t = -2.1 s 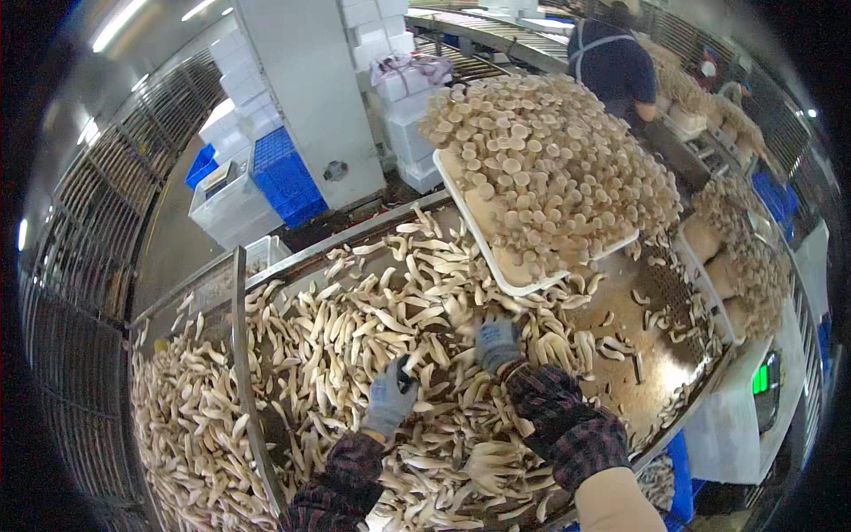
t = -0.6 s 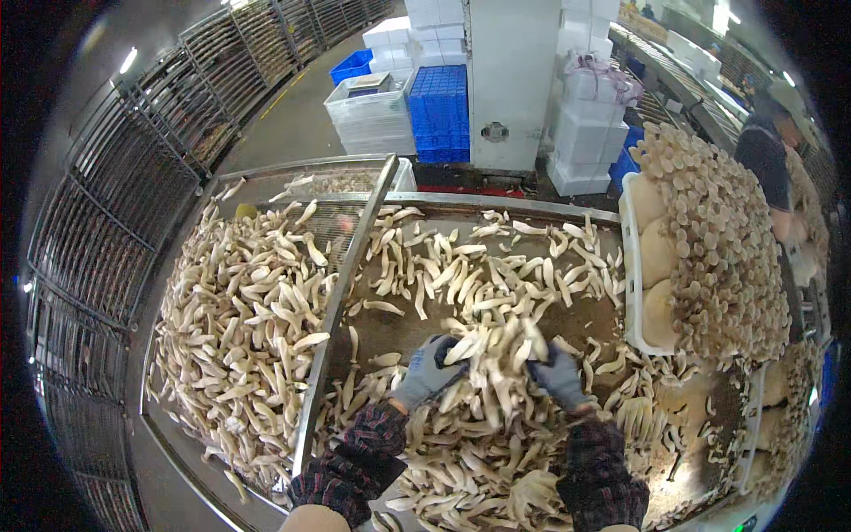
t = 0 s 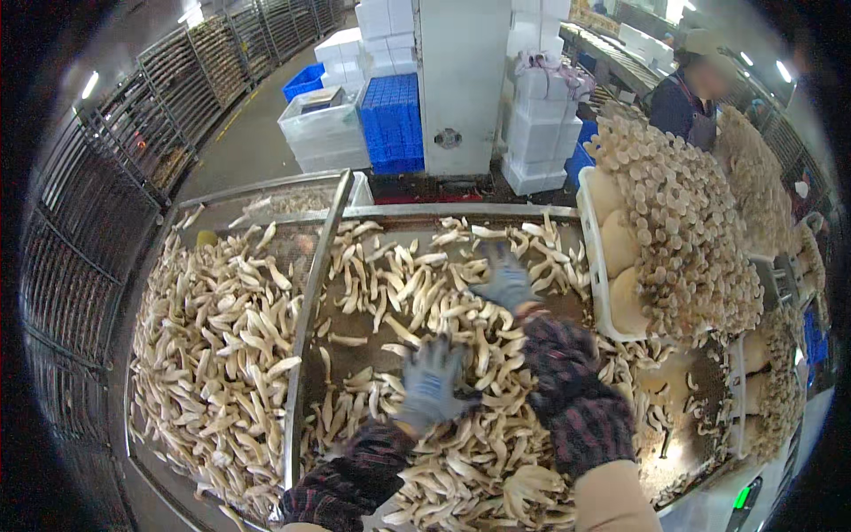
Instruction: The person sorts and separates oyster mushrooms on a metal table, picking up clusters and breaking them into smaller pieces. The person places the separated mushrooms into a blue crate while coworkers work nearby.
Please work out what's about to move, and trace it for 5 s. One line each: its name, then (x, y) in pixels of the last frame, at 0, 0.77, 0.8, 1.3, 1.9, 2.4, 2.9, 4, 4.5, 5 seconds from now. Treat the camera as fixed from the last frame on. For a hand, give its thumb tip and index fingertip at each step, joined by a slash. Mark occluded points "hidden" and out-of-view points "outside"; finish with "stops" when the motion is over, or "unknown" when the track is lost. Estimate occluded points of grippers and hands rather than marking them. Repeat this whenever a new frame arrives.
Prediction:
fan-shaped mushroom cluster: (532, 489) (532, 489) (532, 489) (532, 489) (532, 461) (450, 502) (440, 506) (396, 495) (448, 496) (451, 509)
left hand: (474, 395)/(458, 341) (448, 476)/(452, 461) (446, 481)/(451, 467) (456, 499)/(464, 480) (543, 469)/(541, 438) (434, 490)/(459, 491) (426, 493)/(443, 486) (373, 499)/(410, 490) (423, 496)/(458, 488) (444, 511)/(449, 500)
right hand: (473, 291)/(488, 254) (449, 467)/(455, 457) (450, 467)/(453, 459) (465, 490)/(465, 473) (527, 475)/(521, 472) outside outside/(474, 514) (484, 448)/(496, 425) (515, 471)/(545, 449) outside/(478, 503)

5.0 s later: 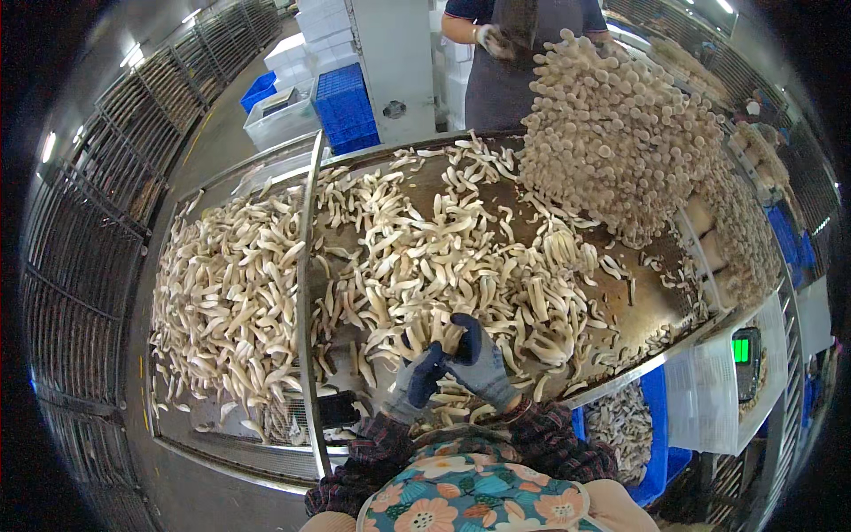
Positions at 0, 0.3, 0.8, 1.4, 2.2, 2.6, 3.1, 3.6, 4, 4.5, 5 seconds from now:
left hand: (434, 347)/(438, 342) (439, 355)/(445, 351) (437, 356)/(442, 346) (451, 356)/(443, 339) (432, 348)/(440, 336) (429, 349)/(427, 332) (410, 338)/(426, 343) (441, 358)/(445, 352) (434, 339)/(424, 323) (453, 335)/(450, 328) (423, 317)/(416, 305)
right hand: (438, 356)/(456, 320) (454, 358)/(469, 349) (450, 350)/(452, 332) (439, 340)/(448, 322) (436, 347)/(447, 333) (435, 353)/(445, 338) (444, 347)/(451, 335) (457, 330)/(457, 327) (522, 303)/(547, 293) (465, 337)/(477, 326) (477, 335)/(499, 310)

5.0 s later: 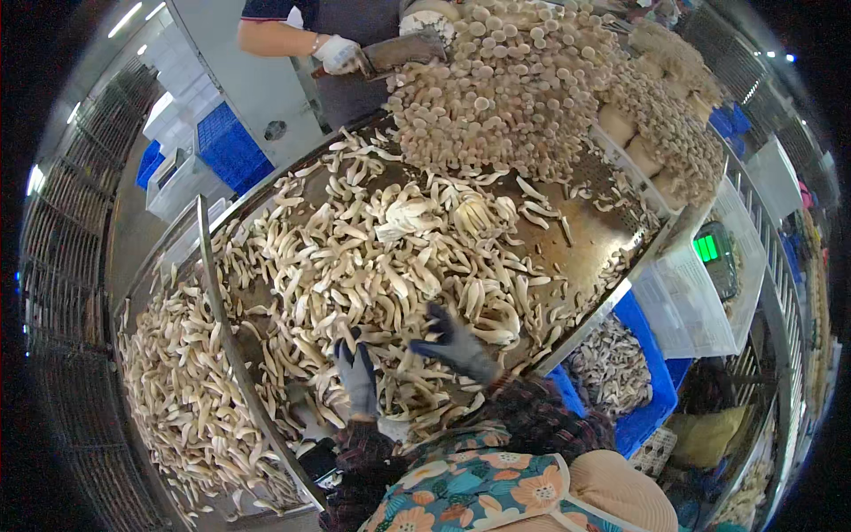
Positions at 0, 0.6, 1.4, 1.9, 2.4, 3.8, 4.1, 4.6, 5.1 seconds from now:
curved mushroom cluster: (495, 323) (427, 317) (391, 346) (385, 375) hidden hidden hidden hidden hidden
small mushroom cluster: hidden hidden hidden hidden hidden (392, 244) (362, 318) (379, 343) (369, 356)
left hand: (357, 346)/(347, 335) (440, 346)/(444, 334) (410, 370)/(409, 361) (378, 371)/(373, 377) (378, 363)/(368, 347) (405, 241)/(418, 233) (375, 334)/(381, 323) (397, 370)/(397, 361) (371, 357)/(363, 347)
right hand: (415, 346)/(431, 308) (448, 364)/(439, 348) (421, 336)/(418, 324) (413, 346)/(398, 325) (416, 330)/(416, 300) (403, 245)/(405, 224) (387, 355)/(382, 332) (390, 354)/(391, 343) (380, 361)/(382, 344)

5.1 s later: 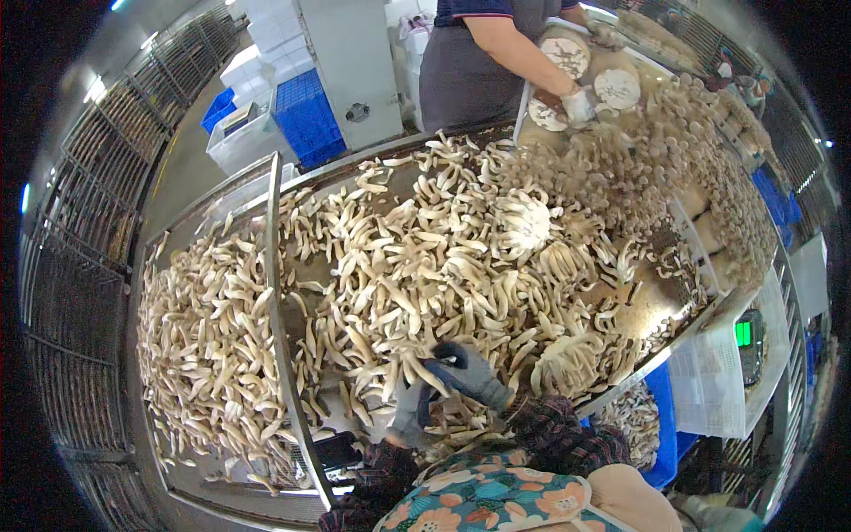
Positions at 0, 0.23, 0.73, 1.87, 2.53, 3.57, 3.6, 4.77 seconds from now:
small mushroom cluster: (415, 366) (406, 372) (426, 386) hidden hidden hidden hidden hidden
left hand: (414, 367)/(406, 355) (408, 357)/(387, 338) (451, 388)/(445, 367) (389, 351)/(399, 350) (417, 341)/(405, 318) (373, 350)/(365, 343) (364, 345)/(353, 337) (388, 363)/(395, 349)
right hand: (432, 374)/(434, 358) (438, 315)/(443, 286) (445, 375)/(432, 350) (423, 314)/(439, 304) (434, 274)/(426, 259) (398, 295)/(408, 267) (401, 269)/(415, 245) (553, 294)/(569, 271)

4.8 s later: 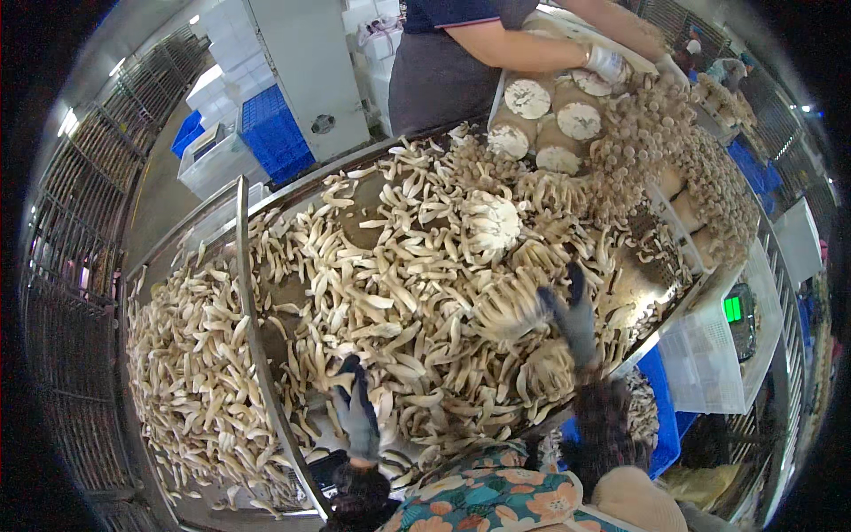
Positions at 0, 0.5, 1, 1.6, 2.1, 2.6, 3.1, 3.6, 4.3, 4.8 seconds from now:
large long-stemmed mushroom cluster: (509, 306) (434, 331) (336, 361) stops
left hand: (373, 377)/(379, 362) (452, 383)/(440, 361) (437, 397)/(434, 386) (497, 371)/(514, 336) (425, 378)/(407, 351) (420, 375)/(394, 359) (406, 382)/(412, 373) (386, 375)/(385, 368) (436, 361)/(411, 349) (415, 322)/(419, 309)
right hand: (535, 294)/(550, 269) (485, 364)/(486, 342) (481, 327)/(488, 301) (644, 398)/(651, 399) (523, 270)/(551, 251) (441, 375)/(447, 362) (435, 391)/(436, 380) (429, 388)/(433, 349) (441, 348)/(433, 323) (408, 283)/(407, 263)

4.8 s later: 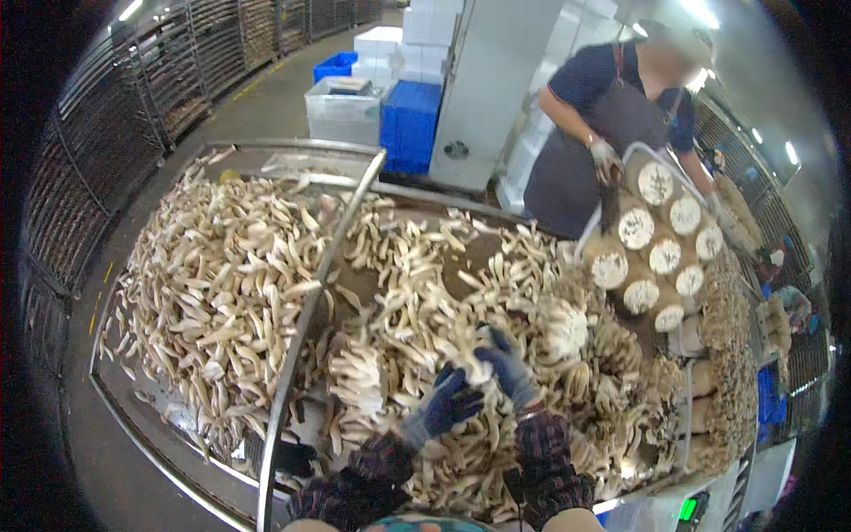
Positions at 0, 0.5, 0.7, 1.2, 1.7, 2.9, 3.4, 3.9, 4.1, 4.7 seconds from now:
small mushroom clump: (463, 346) (454, 422) (442, 425) (451, 426) hidden hidden hidden hidden hidden hidden
left hand: (467, 388)/(472, 378) (446, 450)/(446, 423) (437, 445)/(441, 424) (449, 445)/(449, 424) (428, 430)/(433, 425) (441, 425)/(438, 416) (404, 444)/(403, 422) (452, 431)/(435, 408) (439, 415)/(436, 402) (432, 422)/(436, 411)
right hand: (477, 351)/(484, 332) (467, 439)/(479, 428) (465, 439)/(472, 427) (459, 430)/(469, 418) (447, 432)/(462, 423) (458, 419)/(475, 401) (367, 362)/(374, 336) (470, 408)/(461, 392) (459, 442)/(464, 428) (432, 462)/(441, 439)

